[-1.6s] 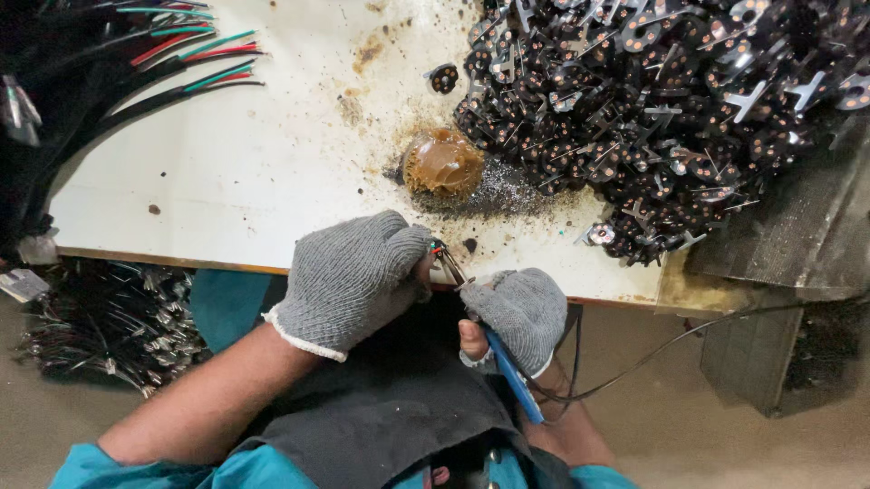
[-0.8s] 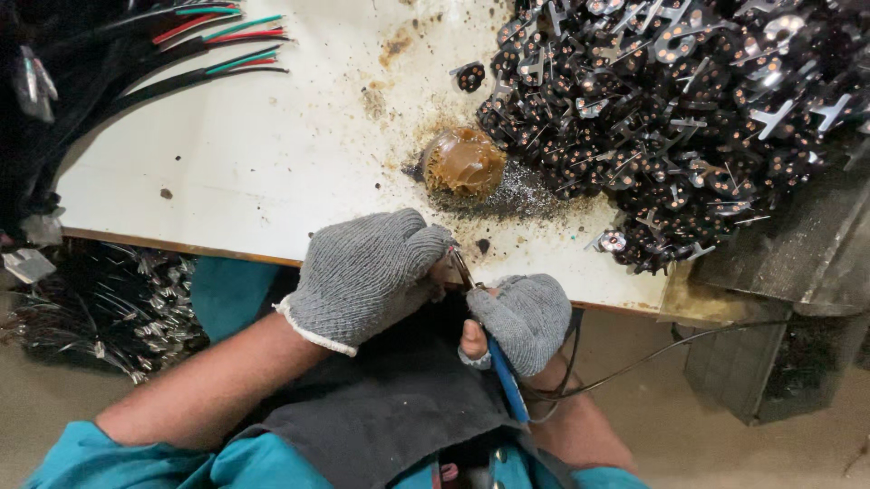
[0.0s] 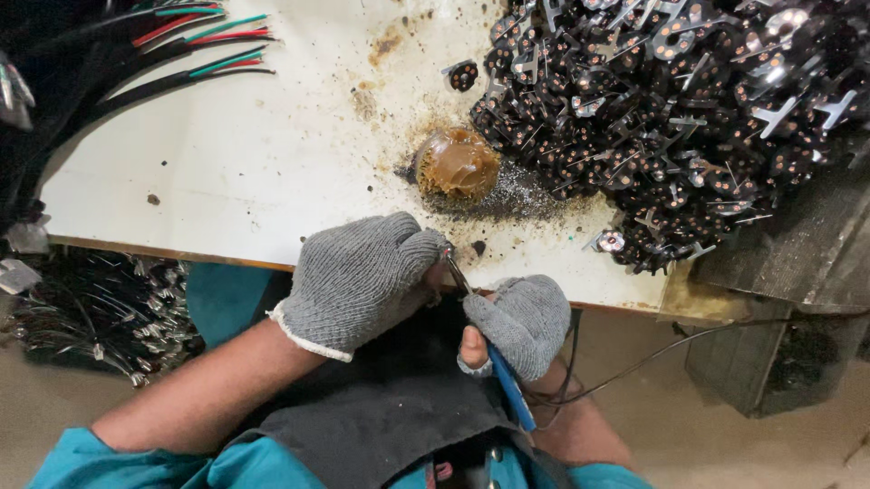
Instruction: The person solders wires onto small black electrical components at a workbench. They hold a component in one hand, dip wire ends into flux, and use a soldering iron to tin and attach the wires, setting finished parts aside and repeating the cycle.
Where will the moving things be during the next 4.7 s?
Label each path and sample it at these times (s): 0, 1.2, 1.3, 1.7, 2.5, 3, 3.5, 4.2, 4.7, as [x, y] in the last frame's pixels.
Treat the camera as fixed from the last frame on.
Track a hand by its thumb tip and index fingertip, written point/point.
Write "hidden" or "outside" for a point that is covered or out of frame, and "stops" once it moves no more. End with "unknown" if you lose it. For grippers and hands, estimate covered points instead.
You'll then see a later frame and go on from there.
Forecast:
blue-handled soldering iron: [495, 353] [612, 278] [616, 272] [602, 245] [533, 304] [526, 277] [533, 280] [562, 307] [535, 302]
black cable with red and green wires: [442, 253] [442, 250] [443, 250] [446, 250] [445, 250] [443, 251] [399, 275] hidden hidden
small round black component: hidden hidden hidden hidden [477, 275] [477, 240] [477, 239] [478, 283] [452, 288]
left hand: [439, 271]/[425, 257] [433, 265]/[431, 253] [434, 265]/[431, 254] [437, 260]/[430, 256] [433, 261]/[431, 254] [431, 266]/[425, 256] [385, 292]/[389, 260] [451, 287]/[452, 188] [426, 315]/[456, 263]
right hand: [467, 330]/[468, 305] [562, 225]/[620, 237] [569, 219]/[609, 231] [555, 198]/[603, 204] [484, 277]/[489, 265] [473, 262]/[489, 232] [483, 254]/[494, 235] [491, 285]/[519, 273] [464, 299]/[522, 275]

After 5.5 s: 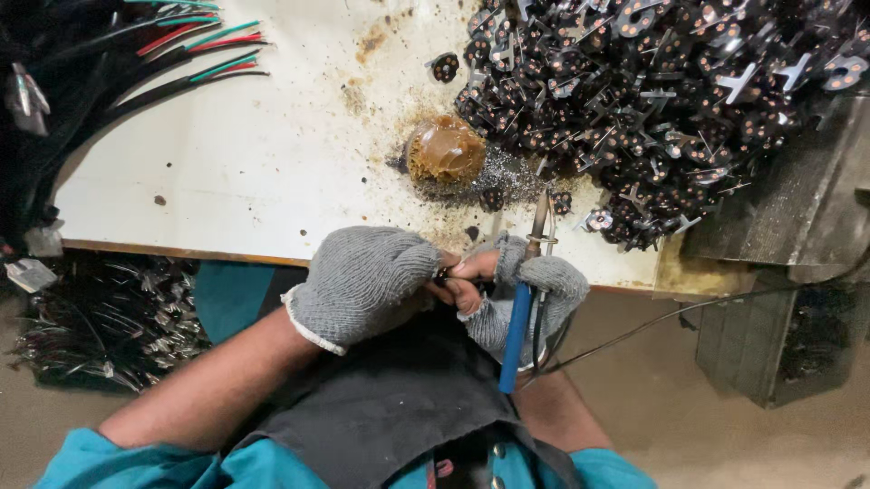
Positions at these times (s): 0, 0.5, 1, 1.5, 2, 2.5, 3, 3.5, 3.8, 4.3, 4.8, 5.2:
blue-handled soldering iron: [525, 291] [530, 276] [540, 281] [541, 299] [554, 274] [517, 264] [503, 258] [569, 307] [519, 309] [531, 328] [540, 331] [545, 329]
black cable with red and green wires: hidden hidden hidden hidden hidden hidden outside [415, 296] [405, 309] [417, 306] [431, 298] [427, 292]
small round black component: [442, 276] [446, 272] [447, 276] [438, 266] [447, 235] stops
left hand: [429, 303]/[446, 266] [427, 300]/[450, 256] [443, 301]/[443, 266] [426, 285]/[422, 256] [426, 274]/[443, 242] [230, 231]/[204, 177] outside [369, 304]/[362, 322] [393, 363]/[408, 288] [442, 321]/[430, 305] [433, 305]/[429, 301] [432, 307]/[425, 299]
right hand: [453, 286]/[472, 274] [464, 280]/[523, 243] [466, 293]/[468, 269] [475, 286]/[495, 270] [496, 237]/[557, 232] [446, 254]/[502, 239] [442, 242]/[469, 235] [485, 293]/[495, 277] [438, 306]/[445, 292] [457, 307]/[461, 299] [462, 315]/[512, 299] [454, 316]/[478, 294]

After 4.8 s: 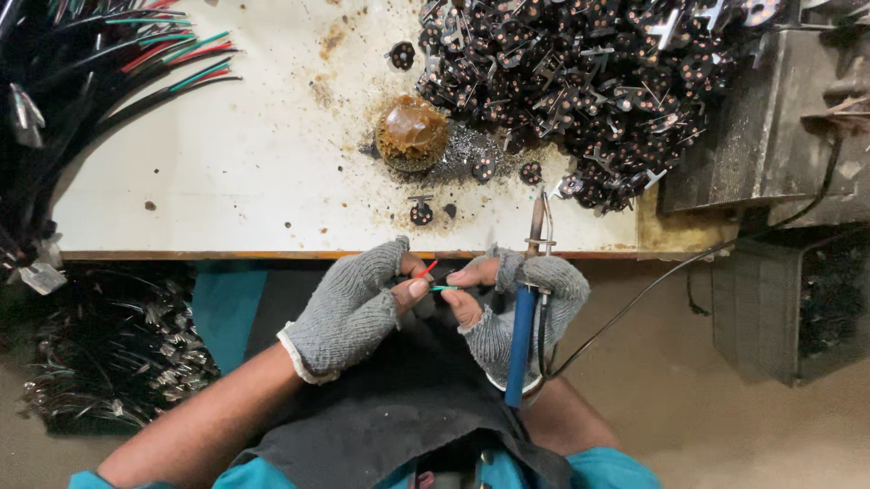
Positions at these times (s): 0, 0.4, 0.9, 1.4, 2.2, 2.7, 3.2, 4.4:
blue-handled soldering iron: [526, 296] [531, 294] [526, 288] [522, 285] [521, 264] [489, 247] [468, 252] [488, 315]
black cable with red and green wires: [419, 280] [416, 276] [419, 276] [412, 277] [364, 237] [346, 157] [351, 148] [404, 231]
left hand: [422, 287]/[419, 287] [421, 288]/[415, 283] [422, 289]/[413, 281] [425, 287]/[408, 282] [392, 232]/[377, 229] [371, 165]/[349, 158] [377, 152]/[351, 146] [399, 251]/[386, 230]
right hand: [449, 290]/[496, 269] [442, 293]/[463, 270] [454, 286]/[471, 270] [450, 281]/[489, 259] [446, 247]/[468, 237] [436, 221]/[450, 215] [418, 235]/[436, 213] [457, 293]/[449, 266]

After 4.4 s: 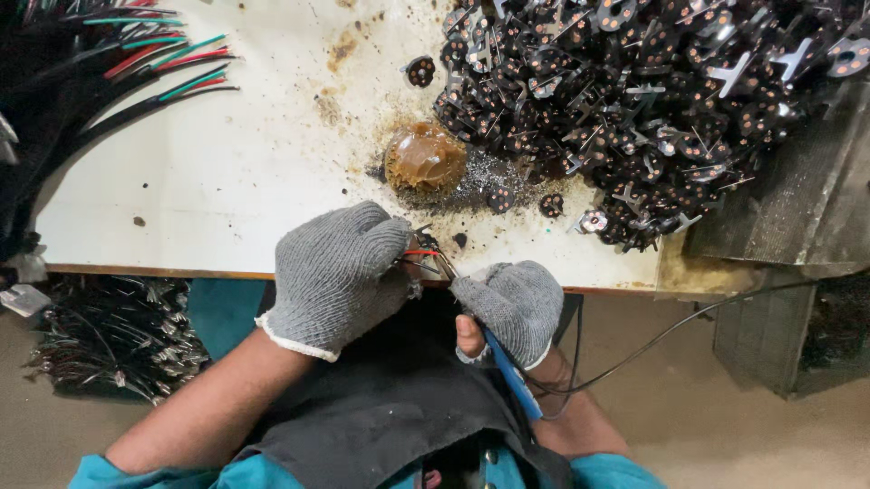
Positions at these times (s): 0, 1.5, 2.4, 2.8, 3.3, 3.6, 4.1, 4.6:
blue-handled soldering iron: [492, 342] [487, 349] [493, 340] [489, 330] [526, 320] [500, 347] [509, 345] [513, 289]
left hand: [404, 274]/[392, 254] [411, 281]/[400, 257] [412, 280]/[403, 257] [414, 278]/[405, 254] stops
right hand: [461, 315]/[456, 287] [457, 330]/[449, 301] [467, 316]/[469, 299] [456, 306]/[457, 285] [490, 312]/[506, 273] [465, 318]/[466, 295] [474, 321]/[477, 294] [453, 271]/[445, 250]

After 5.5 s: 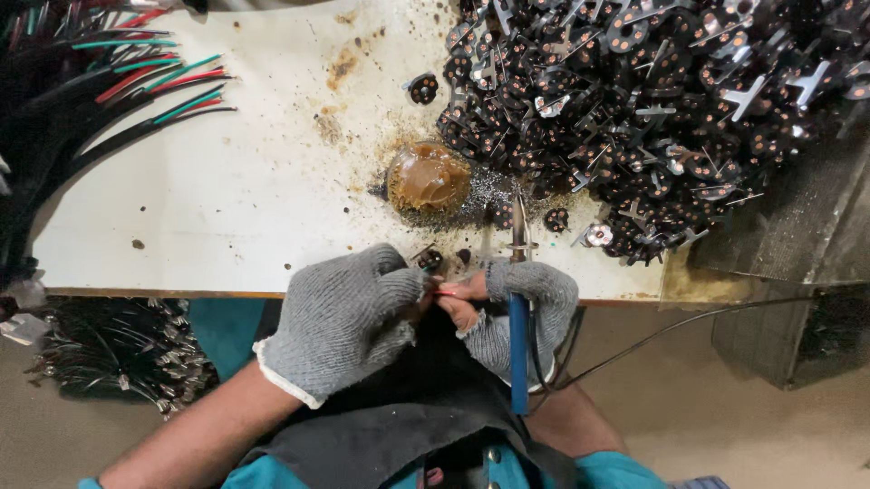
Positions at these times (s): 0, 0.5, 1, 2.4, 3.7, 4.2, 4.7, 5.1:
blue-handled soldering iron: [518, 304] [526, 300] [551, 293] [491, 312] [500, 327] [490, 354] [488, 354] [503, 354]
black cable with red and green wires: [430, 285] [413, 279] [332, 200] [423, 345] [416, 265] stops
small round black component: [430, 259] [425, 239] [346, 147] [450, 299] [425, 265] stops
left hand: [414, 321]/[418, 298] [423, 308]/[414, 290] [369, 209]/[342, 209] [412, 369]/[399, 350] [415, 280]/[399, 270] [413, 282]/[399, 269] [416, 285]/[405, 264] [416, 277]/[401, 263]
right hand: [446, 299]/[497, 277] [455, 298]/[496, 270] [482, 268]/[548, 258] [433, 302]/[437, 283] [446, 345]/[468, 276] [459, 330]/[459, 314] [457, 337]/[451, 319] [472, 330]/[477, 311]

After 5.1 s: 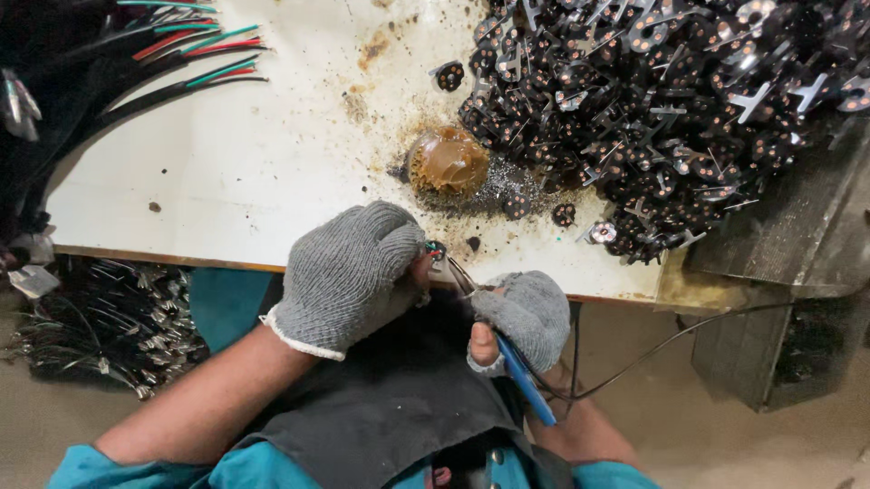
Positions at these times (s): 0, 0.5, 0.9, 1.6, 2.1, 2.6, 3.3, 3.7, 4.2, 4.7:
blue-handled soldering iron: [503, 345] [492, 348] [483, 346] [557, 306] [556, 273] [543, 275] [501, 286] [495, 306] [533, 289] [533, 200]
black cable with red and green wires: [426, 251] [426, 251] [426, 249] [421, 254] [427, 249] [428, 249] [431, 250] [431, 250] [342, 281] hidden
small round black component: [514, 206] [514, 206] [514, 206] [514, 206] [516, 222] [486, 234] [480, 230] [479, 232] [478, 236] [470, 242]
left hand: [424, 263]/[411, 247] [423, 267]/[413, 247] [421, 261]/[410, 250] [425, 257]/[410, 248] [425, 257]/[413, 247] [424, 262]/[414, 249] [425, 262]/[412, 252] [425, 261]/[414, 253] [311, 315]/[307, 289] [524, 316]/[523, 304]
right hand: [473, 321]/[479, 302] [461, 322]/[462, 301] [452, 325]/[455, 309] [505, 272]/[528, 263] [509, 224]/[539, 227] [492, 246]/[535, 236] [478, 248]/[484, 229] [484, 280]/[471, 270] [496, 250]/[489, 234] [490, 249]/[485, 225]

